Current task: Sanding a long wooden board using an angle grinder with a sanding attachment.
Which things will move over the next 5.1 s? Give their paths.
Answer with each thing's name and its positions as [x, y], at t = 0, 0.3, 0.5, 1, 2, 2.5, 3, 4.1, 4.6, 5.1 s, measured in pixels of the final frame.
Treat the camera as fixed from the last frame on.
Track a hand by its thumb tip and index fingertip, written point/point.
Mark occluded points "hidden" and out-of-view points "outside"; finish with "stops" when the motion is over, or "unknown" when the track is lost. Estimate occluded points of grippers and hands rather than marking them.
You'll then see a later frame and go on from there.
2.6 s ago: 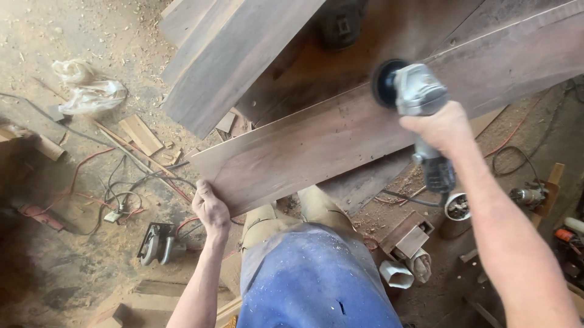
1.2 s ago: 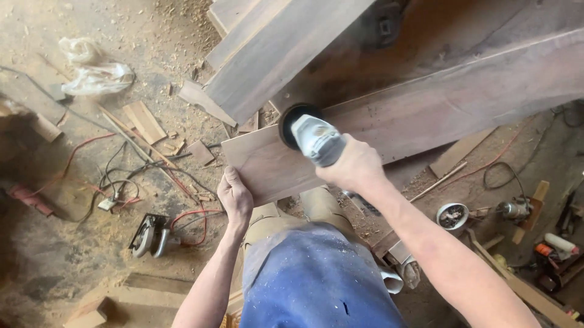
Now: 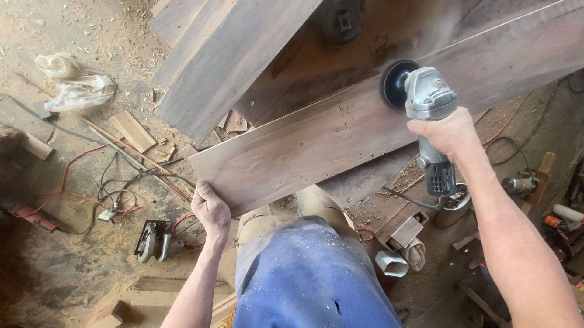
silver angle grinder with sanding disc: [431, 117] [456, 106] [469, 97] [489, 89] [521, 110] [435, 128] [332, 165] [359, 152] [392, 172] [503, 132]
left hand: [199, 183]/[214, 198] [198, 183]/[211, 201] [198, 183]/[215, 194] [196, 184]/[211, 202] [199, 183]/[200, 174] [203, 180]/[207, 173] [208, 177]/[202, 166] [210, 176]/[202, 170] [215, 173]/[209, 171] [220, 173]/[207, 182]
right hand: [408, 129]/[420, 119] [435, 118]/[443, 108] [449, 109]/[454, 99] [466, 102]/[472, 93] [495, 121]/[502, 110] [418, 143]/[428, 135] [326, 187]/[346, 170] [341, 181]/[365, 163] [373, 196]/[391, 185] [483, 148]/[491, 139]

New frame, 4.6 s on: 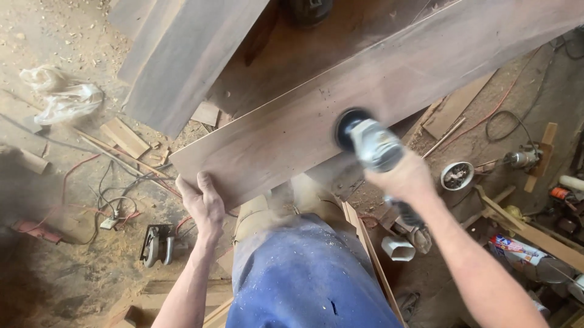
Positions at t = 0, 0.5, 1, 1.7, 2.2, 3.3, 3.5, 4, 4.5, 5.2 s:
silver angle grinder with sanding disc: [379, 153] [492, 102] [524, 76] [406, 119] [460, 67] [233, 179] [224, 186] [346, 120] [234, 168] [338, 177]
long reddish-brown wooden board: [360, 102] [371, 97] [367, 97] [366, 91] [353, 97] [330, 119] [334, 117] [342, 114] [328, 119] [289, 143]
left hand: [198, 171]/[192, 170] [202, 171]/[191, 181] [199, 167]/[190, 175] [197, 162]/[187, 165] [201, 168]/[179, 167] [226, 187]/[240, 185] [225, 187]/[239, 186] [221, 190]/[236, 187] [220, 189]/[236, 188] [165, 179]/[184, 149]
right hand: [360, 179]/[379, 167] [472, 121]/[480, 110] [502, 95]/[509, 82] [401, 140]/[421, 129] [441, 85]/[448, 70] [222, 216]/[247, 182] [216, 217]/[243, 185] [332, 144]/[342, 128] [226, 207]/[256, 174] [324, 199]/[337, 182]

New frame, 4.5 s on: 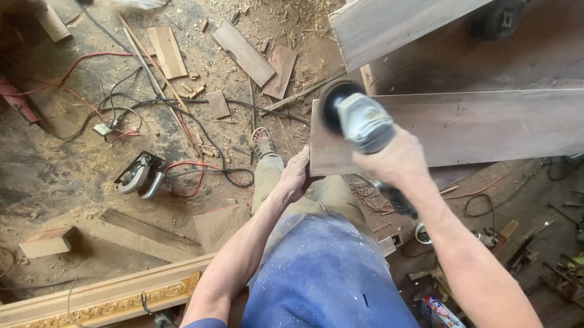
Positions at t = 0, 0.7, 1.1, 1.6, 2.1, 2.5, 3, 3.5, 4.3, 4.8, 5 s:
silver angle grinder with sanding disc: [367, 130] [447, 181] [424, 181] [369, 181] [411, 186] [433, 184] [402, 186] [488, 170] [518, 156] outside outside
long reddish-brown wooden board: [465, 128] [465, 129] [473, 128] [463, 131] [473, 135] [470, 133] [486, 132] [477, 130] [502, 125] [466, 132] [461, 136]
left hand: [309, 145]/[320, 152] [321, 107]/[329, 89] [331, 100]/[339, 96] [333, 99]/[340, 98] [334, 101]/[339, 97] [334, 101]/[339, 98] [334, 96]/[338, 90] [329, 96]/[332, 93] [321, 95]/[317, 88] [316, 95]/[304, 100] [318, 94]/[305, 100]
right hand: [345, 162]/[376, 145] [426, 195]/[436, 185] [406, 200]/[419, 191] [356, 204]/[375, 185] [395, 207]/[408, 194] [414, 201]/[424, 193] [383, 211]/[402, 203] [458, 186]/[474, 177] [505, 176]/[512, 168] outside outside

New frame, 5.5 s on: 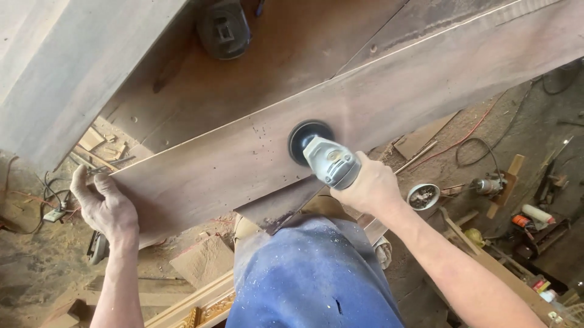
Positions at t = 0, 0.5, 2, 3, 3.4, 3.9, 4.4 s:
silver angle grinder with sanding disc: [333, 164] [384, 129] [353, 128] [465, 84] [534, 52] [369, 109] [501, 66]
long reddish-brown wooden board: [342, 123] [340, 125] [355, 115] [321, 136] [333, 133] [310, 141] [318, 137]
left hand: [96, 176]/[85, 167] [100, 176]/[99, 171] [98, 175]/[102, 177] [257, 137]/[247, 126] [259, 139]/[249, 126] [255, 136]/[246, 124] [252, 134]/[249, 125]
right hand: [333, 189]/[353, 168] [369, 160]/[380, 147] [348, 159]/[362, 151] [436, 111]/[451, 105] [493, 73]/[513, 67] [361, 135]/[385, 120] [475, 87]/[486, 74]

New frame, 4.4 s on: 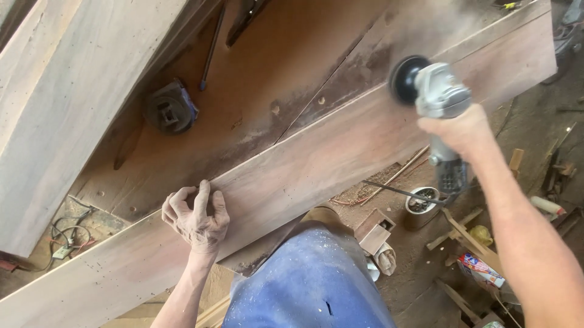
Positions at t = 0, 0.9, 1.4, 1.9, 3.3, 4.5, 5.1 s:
silver angle grinder with sanding disc: [442, 108] [314, 154] [451, 104] [393, 156] [369, 205] [429, 176] [503, 193]
long reddish-brown wooden board: [278, 184] [262, 194] [284, 179] [276, 185] [257, 202] [291, 171] [320, 164]
left hand: [214, 190]/[209, 183] [217, 192]/[205, 183] [212, 193]/[210, 183] [209, 195]/[208, 184] [204, 199]/[200, 188] [209, 196]/[202, 186] [369, 185]/[384, 136]
right hand: [419, 129]/[431, 114] [307, 186]/[328, 167] [430, 125]/[438, 112] [377, 180]/[393, 171] [351, 233]/[370, 219] [401, 199]/[421, 190] [473, 195]/[488, 189]

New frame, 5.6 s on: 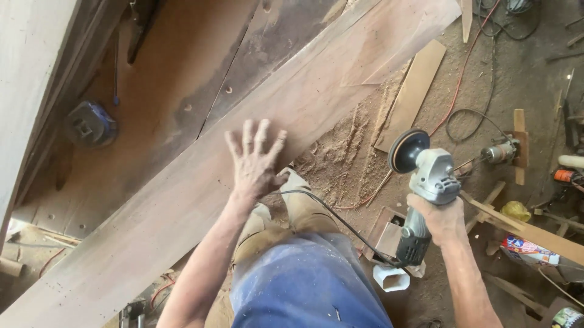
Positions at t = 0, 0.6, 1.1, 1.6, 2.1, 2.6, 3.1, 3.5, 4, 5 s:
silver angle grinder with sanding disc: [429, 190] [444, 197] [351, 130] [434, 52] [418, 55] [441, 98] [292, 166] [344, 110] [304, 137] [392, 67]
long reddish-brown wooden board: [233, 159] [223, 156] [251, 128] [265, 113] [264, 109] [241, 135] [206, 167] [200, 172] [199, 167] [199, 166]
left hand: [286, 165]/[287, 133] [228, 206]/[224, 199] [247, 106]/[227, 90] [246, 106]/[228, 91] [245, 100]/[227, 90] [217, 135]/[199, 124] [171, 167]/[152, 155] [177, 167]/[154, 155] [173, 165]/[152, 153] [171, 162]/[154, 153]
right hand: [398, 191]/[423, 185] [425, 207]/[431, 200] [349, 150]/[363, 136] [412, 70]/[429, 68] [404, 77]/[414, 76] [421, 116]/[429, 112] [291, 189]/[312, 171] [329, 139]/[346, 127] [309, 150]/[330, 140] [380, 84]/[386, 79]

